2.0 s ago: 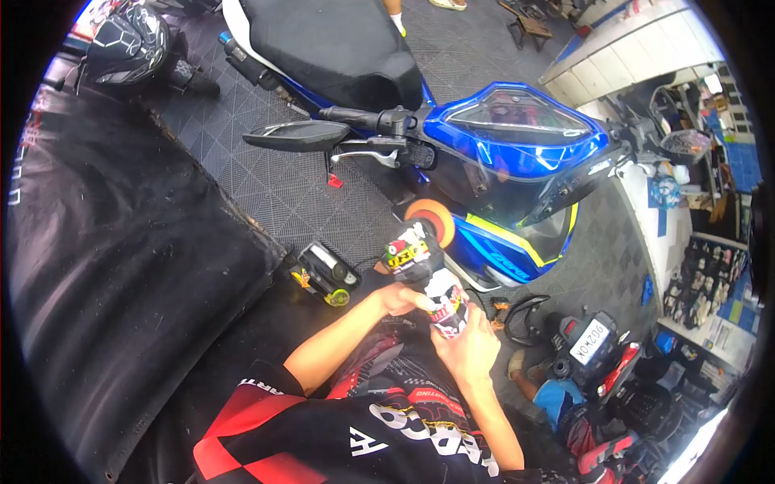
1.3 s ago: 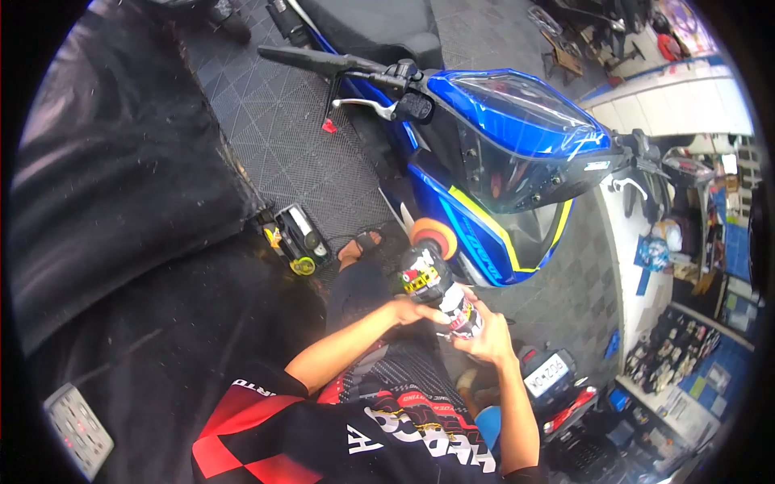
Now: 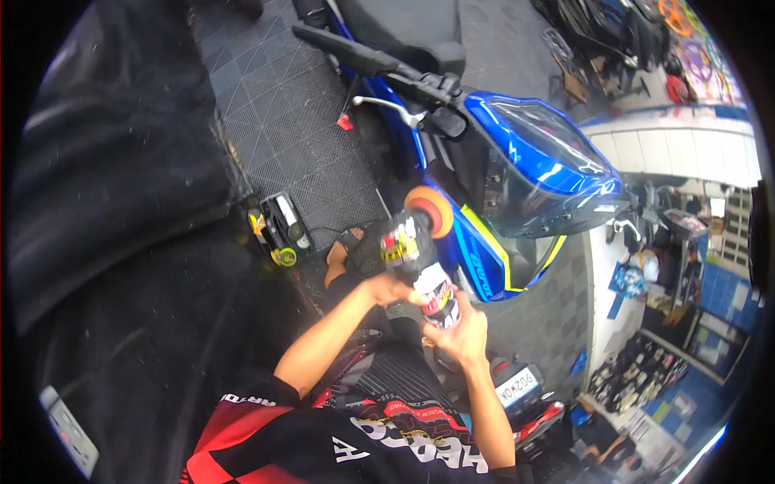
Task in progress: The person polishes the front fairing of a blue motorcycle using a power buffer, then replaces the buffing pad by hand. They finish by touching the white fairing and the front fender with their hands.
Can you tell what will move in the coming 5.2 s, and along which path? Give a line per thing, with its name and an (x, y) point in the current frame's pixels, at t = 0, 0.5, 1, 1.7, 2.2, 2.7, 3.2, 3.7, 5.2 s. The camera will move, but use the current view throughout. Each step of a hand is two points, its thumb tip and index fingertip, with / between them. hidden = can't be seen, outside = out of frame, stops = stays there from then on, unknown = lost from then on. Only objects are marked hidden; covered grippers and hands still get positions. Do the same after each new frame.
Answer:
sticker-covered power buffer with orange pad: (421, 263) (415, 271) (442, 309) (484, 335) (505, 334) (472, 331) (459, 317) (448, 288) (516, 338)
left hand: (428, 302)/(445, 285) (421, 314)/(431, 293) (439, 343)/(451, 324) (489, 359)/(487, 342) (509, 349)/(494, 338) (472, 354)/(464, 335) (457, 340)/(463, 321) (443, 323)/(458, 307) (524, 349)/(521, 338)
right hand: (427, 322)/(452, 292) (397, 310)/(422, 289) (402, 328)/(405, 316) (462, 343)/(453, 334) (508, 347)/(492, 341) (456, 341)/(442, 325) (430, 322)/(424, 311) (396, 296)/(404, 294) (501, 353)/(493, 353)

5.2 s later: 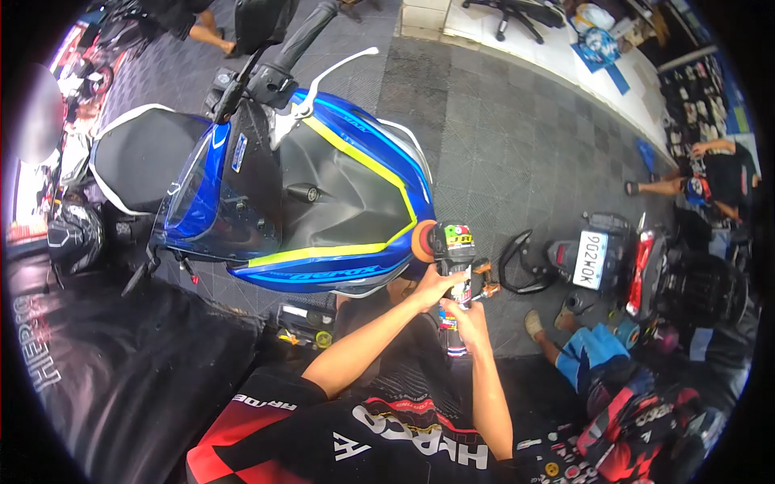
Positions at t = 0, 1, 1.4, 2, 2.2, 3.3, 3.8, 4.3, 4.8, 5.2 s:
sticker-covered power buffer with orange pad: (453, 271) (446, 237) (448, 233) (455, 270) (450, 273) (406, 307) (377, 319) (372, 323) (437, 290) (431, 300)
left hand: (467, 275)/(465, 263) (452, 262)/(458, 240) (451, 259)/(459, 234) (468, 277)/(470, 268) (464, 275)/(466, 270) (413, 329)/(409, 303) (384, 339)/(386, 312) (376, 347)/(380, 330) (450, 303)/(439, 293) (444, 313)/(436, 302)
right hand: (445, 303)/(447, 304) (434, 277)/(446, 269) (437, 274)/(448, 264) (460, 300)/(463, 302) (458, 303)/(465, 305) (398, 338)/(403, 327) (362, 340)/(357, 332) (353, 343)/(353, 338) (424, 315)/(411, 319) (418, 322)/(403, 325)

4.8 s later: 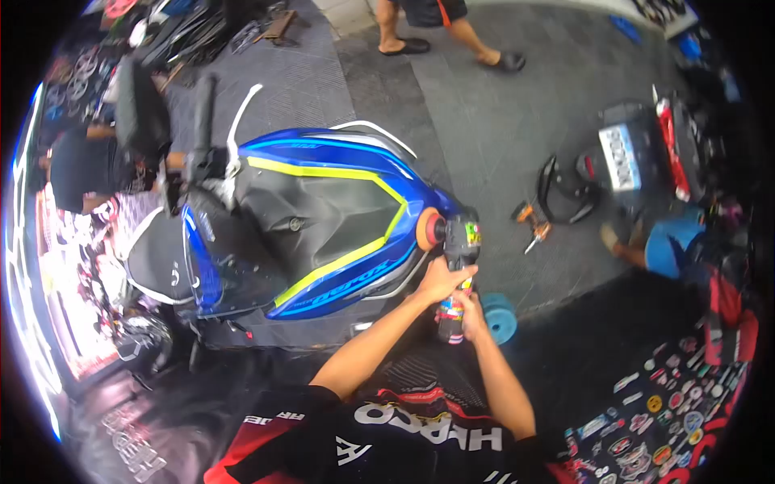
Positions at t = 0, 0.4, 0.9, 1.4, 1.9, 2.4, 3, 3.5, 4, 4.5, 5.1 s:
sticker-covered power buffer with orange pad: (458, 260) (455, 272) (413, 325) (401, 337) (396, 340) (399, 330) (403, 323) (421, 301) (447, 269) (380, 328) (352, 333)
left hand: (474, 268)/(463, 262) (472, 281)/(462, 272) (423, 334)/(421, 322) (410, 348)/(413, 333) (401, 353)/(405, 339) (407, 355)/(402, 329) (412, 345)/(406, 325) (437, 317)/(431, 303) (465, 279)/(449, 275) (388, 352)/(386, 333) (361, 363)/(360, 344)
right hand: (454, 290)/(445, 298) (451, 299)/(440, 307) (403, 355)/(402, 353) (396, 364)/(399, 360) (387, 370)/(394, 366) (378, 355)/(378, 347) (379, 349)/(377, 342) (409, 335)/(409, 327) (444, 289)/(435, 291) (375, 342)/(377, 336) (350, 359)/(355, 353)

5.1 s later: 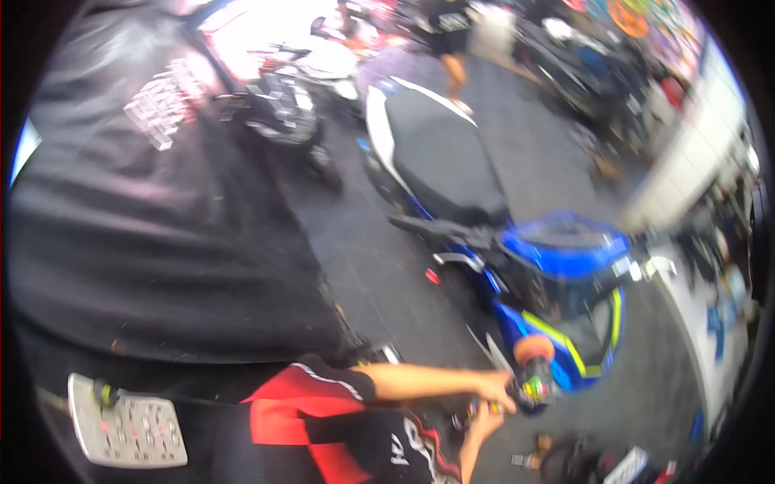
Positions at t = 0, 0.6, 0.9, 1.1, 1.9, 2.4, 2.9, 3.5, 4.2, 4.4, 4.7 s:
sticker-covered power buffer with orange pad: (521, 390) (514, 375) (526, 400) (526, 399) (539, 414) (564, 424) (613, 403) (604, 407) (601, 398) (598, 407) (615, 387)
left hand: (507, 410)/(507, 398) (505, 400)/(518, 388) (517, 417)/(513, 404) (516, 416)/(512, 403) (546, 431)/(546, 416) (575, 437)/(569, 426) (623, 404)/(611, 406) (614, 413)/(606, 410) (602, 409)/(602, 406) (605, 414)/(601, 413) (625, 395)/(619, 387)
right hand: (482, 395)/(486, 396) (480, 393)/(494, 395) (492, 406)/(500, 404) (493, 405)/(498, 403) (513, 420)/(511, 416) (548, 429)/(539, 427) (610, 409)/(600, 410) (593, 419)/(585, 421) (581, 409)/(578, 419) (575, 420)/(573, 425) (600, 402)/(593, 403)

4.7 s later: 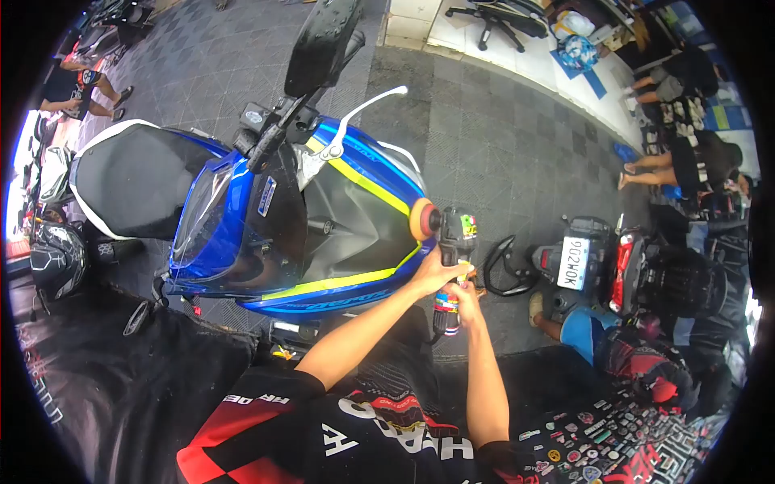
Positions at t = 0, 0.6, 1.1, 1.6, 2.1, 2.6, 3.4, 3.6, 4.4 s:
sticker-covered power buffer with orange pad: (452, 257) (462, 231) (472, 224) (451, 198) (426, 180) (448, 201) (407, 153) (446, 190) (464, 227)
left hand: (469, 267)/(459, 251) (479, 229)/(472, 223) (490, 218)/(474, 216) (469, 195)/(450, 186) (443, 172)/(438, 173) (465, 195)/(460, 193) (414, 141)/(413, 139) (461, 179)/(458, 181) (479, 223)/(473, 220)
right hand: (445, 284)/(439, 285) (460, 249)/(452, 252) (477, 241)/(467, 259) (461, 225)/(455, 228) (435, 206)/(433, 212) (456, 225)/(454, 231) (411, 170)/(410, 180) (455, 209)/(448, 221) (466, 247)/(459, 253)

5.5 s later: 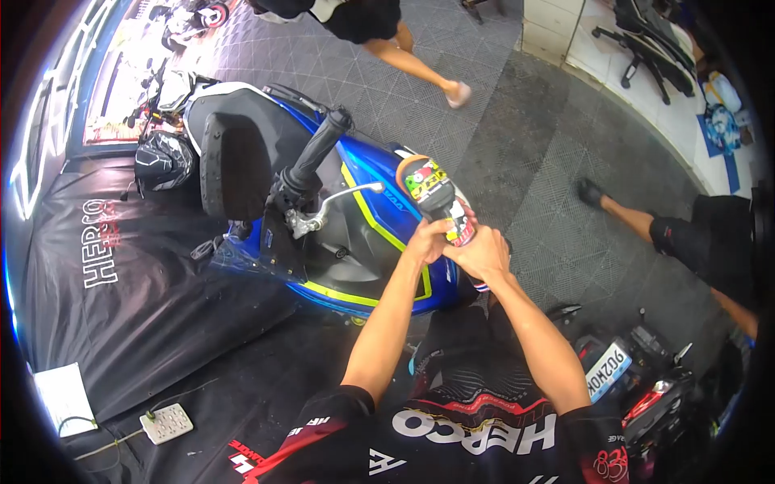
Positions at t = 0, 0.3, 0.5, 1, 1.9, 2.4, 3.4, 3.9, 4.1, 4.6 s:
sticker-covered power buffer with orange pad: (444, 209) (461, 223) (497, 270) (477, 327) (509, 286) (505, 302) (511, 223) (451, 196) (419, 171) (398, 137)
left hand: (453, 224)/(460, 204) (472, 232)/(475, 219) (505, 271)/(506, 258) (488, 337)/(488, 330) (521, 275)/(511, 286) (512, 284)/(503, 304) (511, 197)/(511, 208) (460, 184)/(458, 182) (428, 163)/(424, 159) (408, 123)/(411, 128)
right hand: (449, 249)/(470, 236) (464, 259)/(479, 260) (490, 294)/(493, 292) (467, 344)/(464, 342) (519, 288)/(505, 314) (515, 297)/(505, 319) (513, 219)/(512, 248) (461, 228)/(462, 231) (431, 203)/(442, 206) (413, 152)/(419, 166)

